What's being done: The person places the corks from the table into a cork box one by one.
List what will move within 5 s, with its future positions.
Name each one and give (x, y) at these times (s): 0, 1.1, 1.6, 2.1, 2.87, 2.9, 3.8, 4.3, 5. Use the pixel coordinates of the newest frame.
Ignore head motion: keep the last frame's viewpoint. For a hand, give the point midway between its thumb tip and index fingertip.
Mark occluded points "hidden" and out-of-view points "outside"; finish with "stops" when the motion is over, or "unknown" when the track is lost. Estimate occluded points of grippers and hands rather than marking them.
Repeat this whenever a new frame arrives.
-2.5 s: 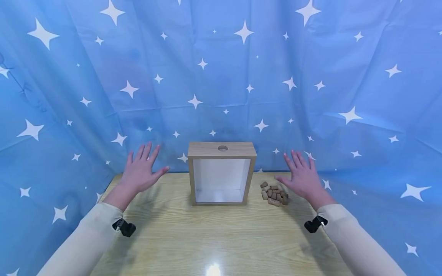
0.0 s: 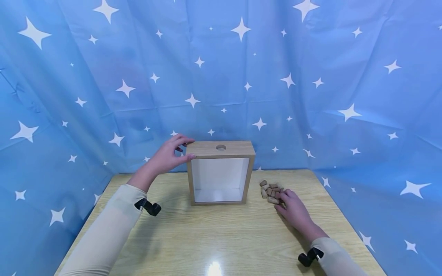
long tan cork: (274, 201) (276, 185) (277, 159) (274, 146) (246, 133) (245, 133) (224, 143) (221, 147) (201, 198)
right hand: (281, 202) (282, 186) (285, 160) (282, 143) (255, 130) (254, 130) (229, 139) (226, 143) (235, 145)

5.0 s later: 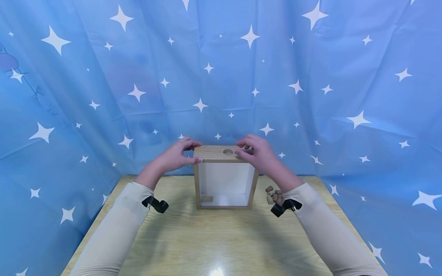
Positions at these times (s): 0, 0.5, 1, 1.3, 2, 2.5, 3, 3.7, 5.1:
short brown cork: (291, 206) (291, 206) (291, 206) (291, 206) (291, 206) (291, 205) (291, 205) (291, 198) (279, 162)
right hand: (241, 150) (272, 151) (291, 170) (295, 184) (294, 202) (295, 206) (294, 206) (299, 199) (286, 164)

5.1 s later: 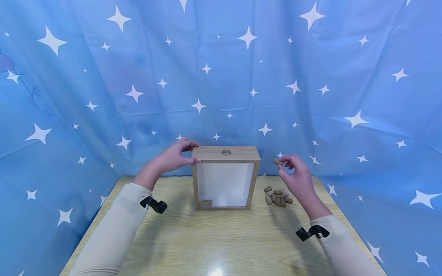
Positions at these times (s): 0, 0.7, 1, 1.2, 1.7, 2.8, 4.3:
short brown cork: (278, 163) (270, 152) (268, 148) (263, 146) (247, 144) (226, 151) (229, 195)
right hand: (285, 164) (278, 154) (276, 149) (271, 147) (255, 144) (233, 149) (278, 155)

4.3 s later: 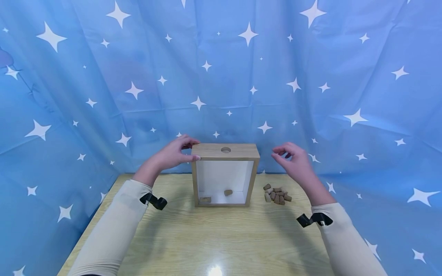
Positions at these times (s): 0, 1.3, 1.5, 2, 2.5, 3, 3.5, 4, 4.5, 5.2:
short brown cork: (288, 198) (288, 198) (288, 198) (288, 197) (288, 198) (288, 198) (291, 194) (289, 189) (286, 180) (284, 166)
right hand: (277, 153) (294, 191) (295, 194) (293, 196) (294, 199) (294, 199) (296, 194) (294, 190) (291, 181) (289, 166)

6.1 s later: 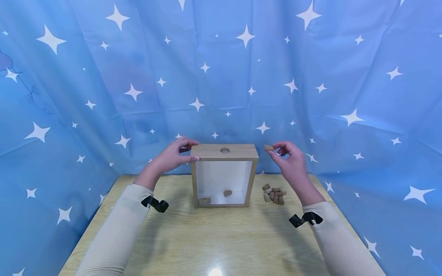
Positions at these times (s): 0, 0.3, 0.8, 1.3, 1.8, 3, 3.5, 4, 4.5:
short brown cork: (269, 148) (262, 146) (251, 143) (239, 143) (229, 147) (236, 195) stops
right hand: (276, 150) (269, 147) (258, 143) (246, 142) (236, 144) (236, 146) (253, 146) (272, 153) (283, 174)

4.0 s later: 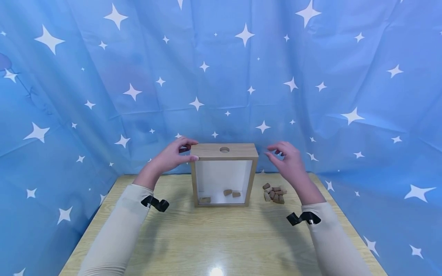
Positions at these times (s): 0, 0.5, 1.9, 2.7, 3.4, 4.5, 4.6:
short brown cork: (281, 199) (281, 199) (282, 199) (283, 198) (284, 190) (281, 169) (280, 166)
right hand: (272, 152) (283, 173) (285, 201) (288, 199) (289, 192) (286, 170) (285, 168)

